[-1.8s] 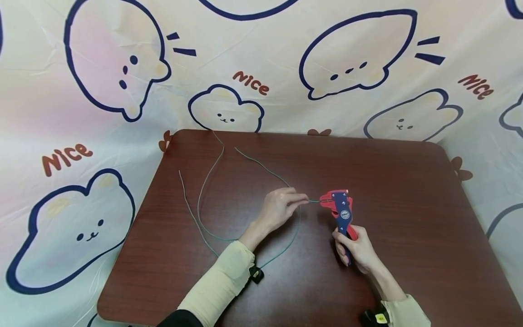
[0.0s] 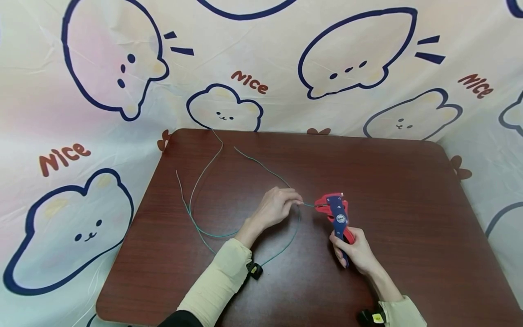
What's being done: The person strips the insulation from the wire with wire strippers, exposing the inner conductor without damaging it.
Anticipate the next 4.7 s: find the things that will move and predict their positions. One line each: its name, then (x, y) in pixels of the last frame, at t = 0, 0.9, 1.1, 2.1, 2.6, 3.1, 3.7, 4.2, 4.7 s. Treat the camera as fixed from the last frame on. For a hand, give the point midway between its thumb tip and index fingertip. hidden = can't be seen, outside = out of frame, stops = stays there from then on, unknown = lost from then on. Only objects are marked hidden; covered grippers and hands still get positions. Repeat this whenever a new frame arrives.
red and blue wire stripper: (340, 219) (356, 216) (356, 217) (359, 218) (358, 219) (355, 221) stops
left hand: (296, 202) (284, 195) (283, 195) (282, 196) (283, 197) stops
right hand: (327, 241) (338, 237) (339, 237) (340, 237) (337, 237) (335, 238) stops

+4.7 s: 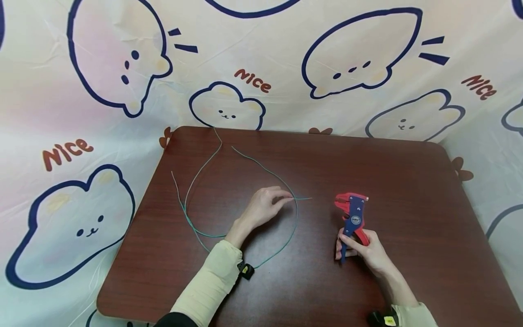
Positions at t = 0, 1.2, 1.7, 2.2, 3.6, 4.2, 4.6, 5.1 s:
left hand: (287, 200) (290, 210) (292, 216) (293, 224) (285, 204) (273, 187) (264, 180) (257, 170)

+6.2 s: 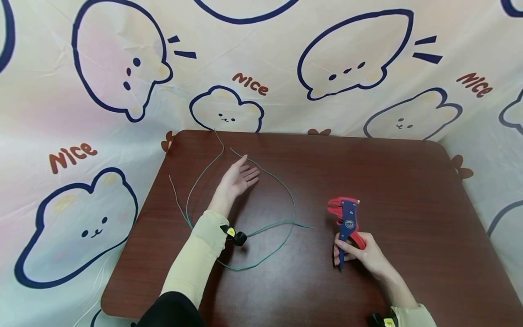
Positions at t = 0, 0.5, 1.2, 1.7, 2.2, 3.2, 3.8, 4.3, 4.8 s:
left hand: (243, 161) (242, 160) (246, 156) (246, 156) (249, 160) (249, 147) (247, 144) (248, 141) (250, 140)

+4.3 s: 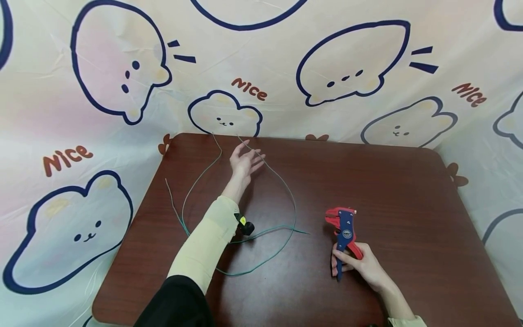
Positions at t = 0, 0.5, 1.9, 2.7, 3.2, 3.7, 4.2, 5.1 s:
red and blue wire stripper: (346, 234) (346, 235) (349, 232) (350, 231) (350, 230) (347, 231) (344, 229) (340, 224)
thin green wire: (186, 229) (186, 229) (180, 230) (171, 229) stops
thin green wire: (249, 272) (249, 274) (223, 250) (178, 246) (177, 239) stops
left hand: (246, 145) (249, 145) (276, 165) (285, 196) (288, 212) (288, 216) (288, 212) (287, 211)

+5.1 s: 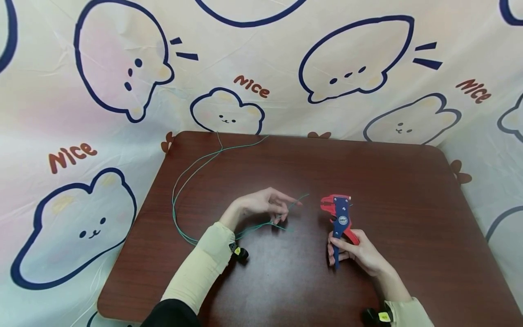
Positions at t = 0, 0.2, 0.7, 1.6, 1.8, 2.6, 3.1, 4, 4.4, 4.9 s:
red and blue wire stripper: (342, 222) (341, 222) (337, 224) (331, 227) (330, 227) (328, 228) stops
left hand: (289, 209) (290, 213) (290, 218) (290, 223) stops
right hand: (324, 241) (324, 241) (321, 244) (317, 247) (316, 248) stops

